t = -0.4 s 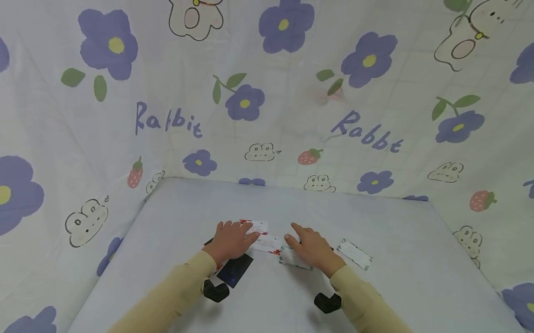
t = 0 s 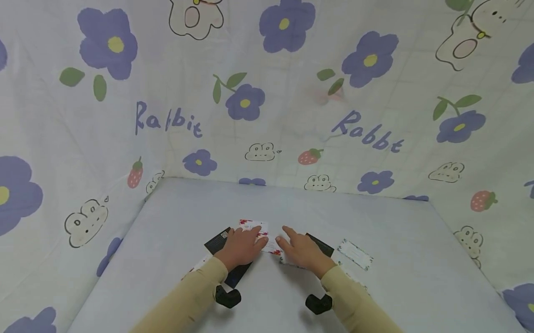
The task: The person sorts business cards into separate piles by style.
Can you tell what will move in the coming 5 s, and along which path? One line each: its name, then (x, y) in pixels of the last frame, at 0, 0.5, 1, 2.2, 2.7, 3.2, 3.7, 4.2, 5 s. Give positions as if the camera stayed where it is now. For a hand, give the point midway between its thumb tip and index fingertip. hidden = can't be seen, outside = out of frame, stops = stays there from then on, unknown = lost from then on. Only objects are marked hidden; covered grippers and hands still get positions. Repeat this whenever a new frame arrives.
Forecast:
white business card with red flowers: (270, 246) (270, 245) (267, 245) (262, 244) (260, 244) (261, 243) (263, 255) (263, 276) (263, 281)
left hand: (268, 227) (268, 228) (266, 228) (256, 213) (252, 213) (250, 213) (249, 224) (248, 242) (254, 245)
right hand: (283, 226) (278, 226) (275, 223) (287, 216) (284, 219) (285, 220) (286, 228) (285, 244) (286, 250)

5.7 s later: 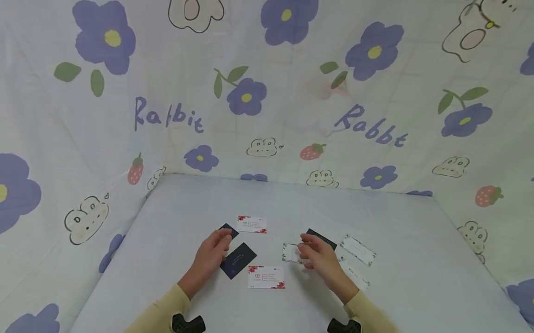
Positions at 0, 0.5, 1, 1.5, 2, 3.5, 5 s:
left hand: (238, 227) (204, 211) (194, 212) (183, 225) (178, 255) (169, 257) (178, 249)
right hand: (301, 233) (327, 222) (328, 224) (300, 217) (237, 221) (211, 238) (229, 237)

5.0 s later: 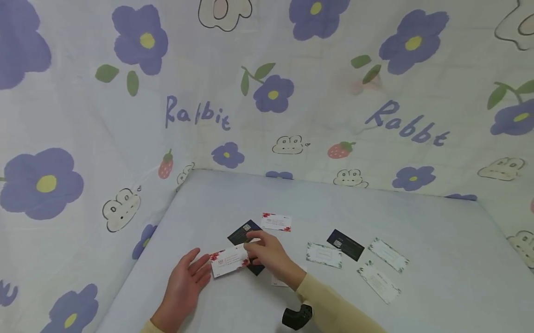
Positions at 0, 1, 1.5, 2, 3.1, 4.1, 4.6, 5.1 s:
white business card with red flowers: (229, 260) (295, 271) (294, 276) stops
left hand: (205, 242) (276, 241) (275, 243) (272, 244) (266, 240) (261, 215) (264, 197) (265, 199)
right hand: (253, 233) (321, 251) (320, 254) (316, 253) (319, 251) (318, 229) (307, 208) (302, 207)

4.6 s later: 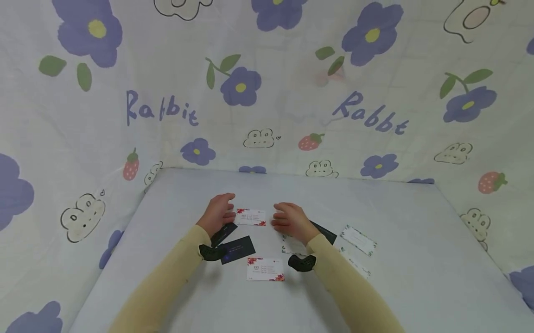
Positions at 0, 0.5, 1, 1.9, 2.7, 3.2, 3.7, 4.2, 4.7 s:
white business card with red flowers: (251, 216) (253, 217) (252, 216) (255, 216) (263, 245) (265, 260) (266, 266) stops
left hand: (238, 193) (239, 194) (240, 195) (245, 196) (250, 224) (251, 237) (251, 243) stops
right hand: (281, 201) (276, 201) (274, 202) (280, 202) (287, 223) (288, 234) (288, 239) stops

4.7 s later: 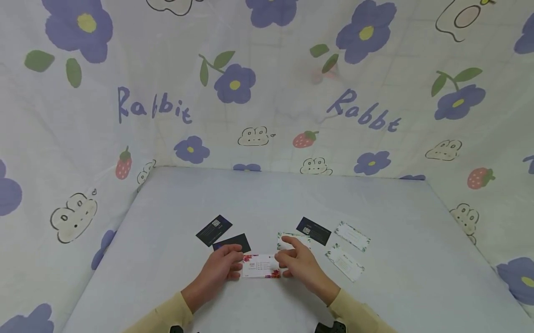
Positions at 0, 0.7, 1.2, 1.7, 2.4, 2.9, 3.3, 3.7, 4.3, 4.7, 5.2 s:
black business card with QR code: (214, 229) (214, 229) (214, 229) (214, 229) (211, 231) (212, 231) (212, 230) (212, 230) (223, 232) (247, 239) (292, 256)
left hand: (248, 243) (229, 233) (200, 224) (198, 225) (197, 223) (197, 222) (198, 223) (197, 222) (203, 219) (227, 222) (269, 233)
right hand: (282, 239) (281, 227) (260, 209) (238, 200) (230, 202) (228, 205) (228, 204) (229, 203) (245, 209) (270, 216) (310, 233)

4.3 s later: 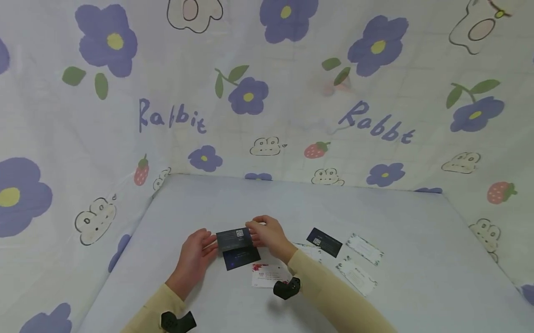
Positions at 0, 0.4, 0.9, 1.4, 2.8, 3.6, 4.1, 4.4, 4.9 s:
black business card with QR code: (234, 240) (258, 247) (302, 266) (319, 279) (314, 277) stops
left hand: (215, 225) (238, 229) (279, 241) (297, 252) (249, 234) (218, 232) (220, 235) (221, 239) (222, 239)
right hand: (255, 216) (281, 224) (321, 243) (336, 255) (340, 249) (353, 245) (314, 231) (277, 227) (264, 230)

